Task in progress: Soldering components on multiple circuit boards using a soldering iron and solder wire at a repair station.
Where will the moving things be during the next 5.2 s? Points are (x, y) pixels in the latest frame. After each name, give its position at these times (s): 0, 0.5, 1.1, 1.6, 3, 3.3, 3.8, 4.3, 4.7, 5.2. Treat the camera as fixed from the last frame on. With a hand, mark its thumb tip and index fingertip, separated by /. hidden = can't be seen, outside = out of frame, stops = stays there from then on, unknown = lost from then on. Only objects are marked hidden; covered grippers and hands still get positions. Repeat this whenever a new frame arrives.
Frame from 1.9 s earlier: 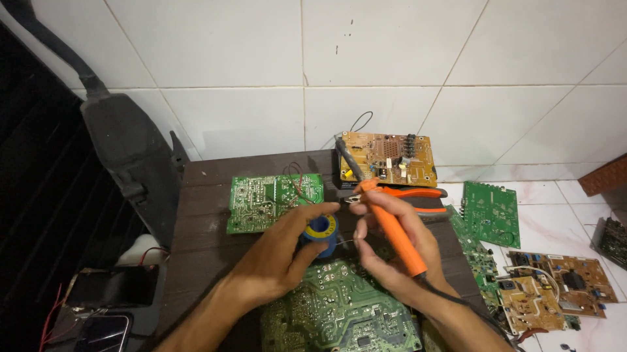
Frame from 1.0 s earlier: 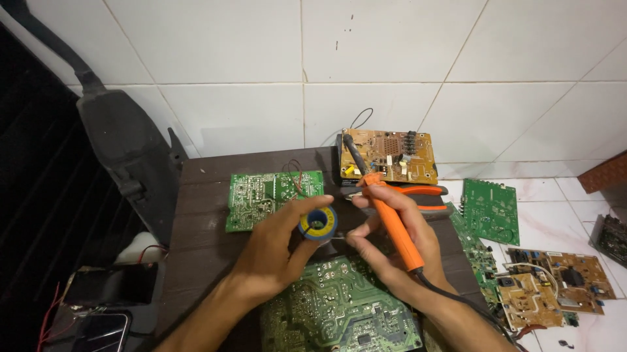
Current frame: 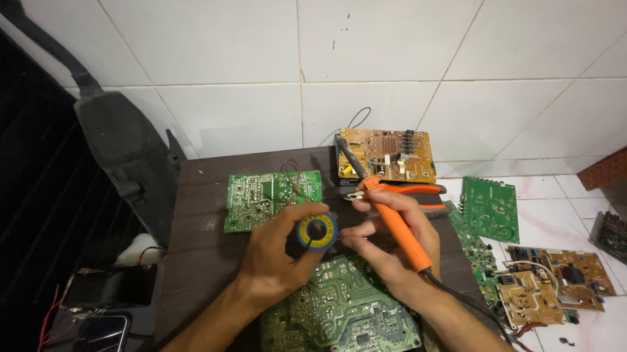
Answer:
orange soldering iron: (383, 206) (383, 208) (374, 213) (400, 201) (401, 200) (397, 201) (395, 200) (417, 213) (397, 227) (391, 228)
blue solder wire spool: (317, 231) (314, 226) (295, 215) (297, 218) (264, 214) (273, 225) (269, 246) (262, 257) (257, 256) (255, 255)
left hand: (322, 239)/(320, 209) (322, 236)/(316, 205) (311, 225)/(290, 194) (312, 229)/(300, 188) (302, 232)/(273, 213) (306, 237)/(281, 229) (305, 256)/(295, 261) (289, 270)/(277, 285) (281, 272)/(270, 285) (277, 270)/(269, 283)
right hand: (348, 238)/(373, 195) (351, 235)/(371, 198) (345, 238)/(362, 207) (364, 225)/(387, 196) (364, 223)/(390, 191) (360, 227)/(386, 195) (378, 217)/(387, 193) (430, 184)/(410, 203) (399, 202)/(392, 223) (395, 203)/(388, 224)

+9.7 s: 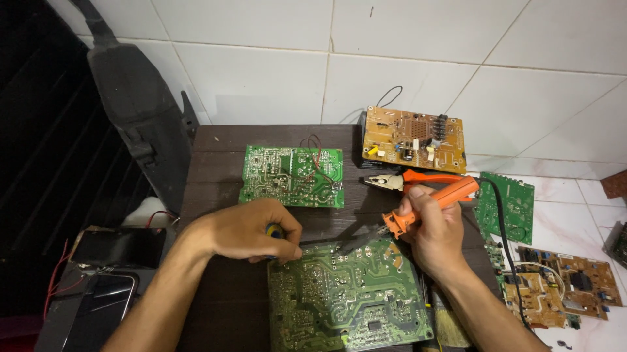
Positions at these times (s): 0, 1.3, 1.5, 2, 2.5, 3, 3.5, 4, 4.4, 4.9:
blue solder wire spool: (274, 232) (280, 235) (281, 235) (279, 238) (283, 240) stops
left hand: (297, 250)/(285, 261) (304, 251)/(292, 263) (304, 253)/(293, 264) (305, 255)/(295, 266) (312, 260)/(297, 269) (311, 259)/(297, 268) (311, 260)/(299, 269) (312, 260)/(298, 269) (311, 261)/(299, 269) (316, 262)/(303, 272)

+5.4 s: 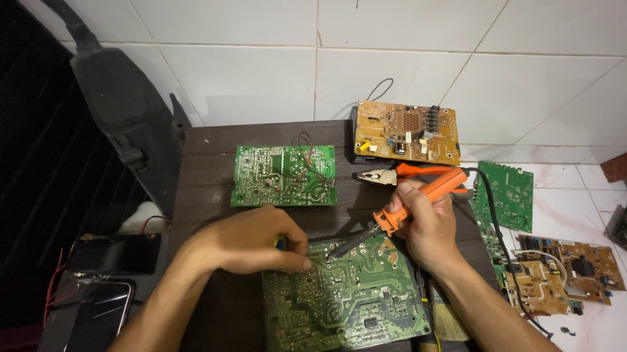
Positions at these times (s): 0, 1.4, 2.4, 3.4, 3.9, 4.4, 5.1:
orange soldering iron: (398, 215) (399, 214) (402, 210) (412, 206) (415, 205) (422, 202) (421, 201)
blue solder wire spool: (280, 243) (287, 247) (282, 240) (276, 231) (284, 231) (276, 226) (276, 218)
left hand: (313, 261)/(301, 272) (317, 263)/(302, 276) (318, 255)/(304, 267) (308, 245)/(301, 254) (315, 245)/(308, 249) (305, 234)/(317, 231) (306, 223)/(310, 220)
right hand: (403, 184)/(391, 209) (405, 184)/(394, 208) (409, 182)/(397, 203) (418, 179)/(405, 199) (422, 178)/(410, 197) (427, 176)/(413, 196) (429, 175)/(415, 194)

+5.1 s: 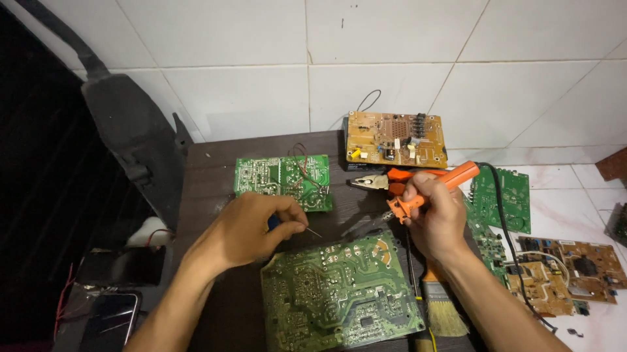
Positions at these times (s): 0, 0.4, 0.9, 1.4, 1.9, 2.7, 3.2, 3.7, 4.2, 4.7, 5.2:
orange soldering iron: (411, 203) (409, 207) (416, 205) (415, 203) (432, 180) (427, 205) (421, 207) stops
left hand: (302, 227)/(306, 225) (322, 234)/(323, 231) (333, 233)/(326, 230) (325, 231)/(319, 229) (347, 214)/(340, 210) (345, 230)/(337, 227) (347, 233)/(340, 231) (348, 234)/(340, 232) (348, 237)/(339, 234) (348, 239)/(339, 235) (351, 244)/(339, 239)
right hand: (417, 178)/(406, 197) (415, 185)/(404, 203) (424, 180)/(408, 198) (428, 176)/(408, 198) (446, 144)/(424, 170) (444, 166)/(422, 199) (433, 170)/(416, 203) stops

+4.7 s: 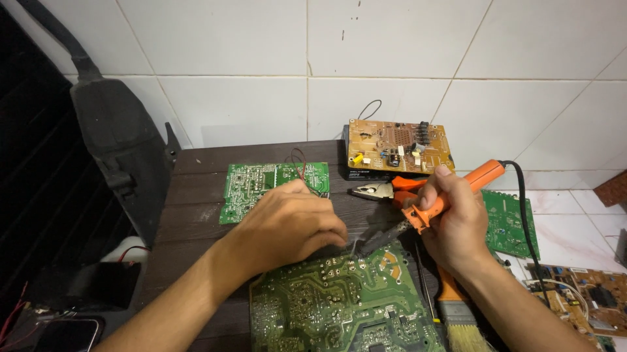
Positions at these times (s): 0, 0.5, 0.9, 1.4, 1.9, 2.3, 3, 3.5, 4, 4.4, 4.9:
orange soldering iron: (428, 211) (428, 212) (428, 211) (429, 212) (428, 211) (431, 210) (429, 212) (428, 211) (428, 211) (434, 208) (457, 158)
blue solder wire spool: hidden hidden hidden hidden hidden (312, 251) hidden hidden hidden hidden (312, 212)
left hand: (351, 243)/(340, 240) (354, 250)/(340, 245) (352, 253)/(338, 247) (353, 253)/(339, 247) (351, 253)/(339, 249) (343, 251)/(341, 250) (345, 251)/(336, 252) (351, 251)/(337, 251) (349, 244)/(324, 259) (345, 238)/(339, 246) (341, 204)/(338, 198)
right hand: (440, 168)/(423, 206) (439, 168)/(423, 206) (439, 169)/(423, 205) (440, 170)/(422, 207) (437, 170)/(422, 206) (442, 168)/(427, 205) (439, 169)/(424, 206) (440, 168)/(422, 206) (440, 171)/(428, 206) (446, 168)/(435, 202) (451, 161)/(455, 141)

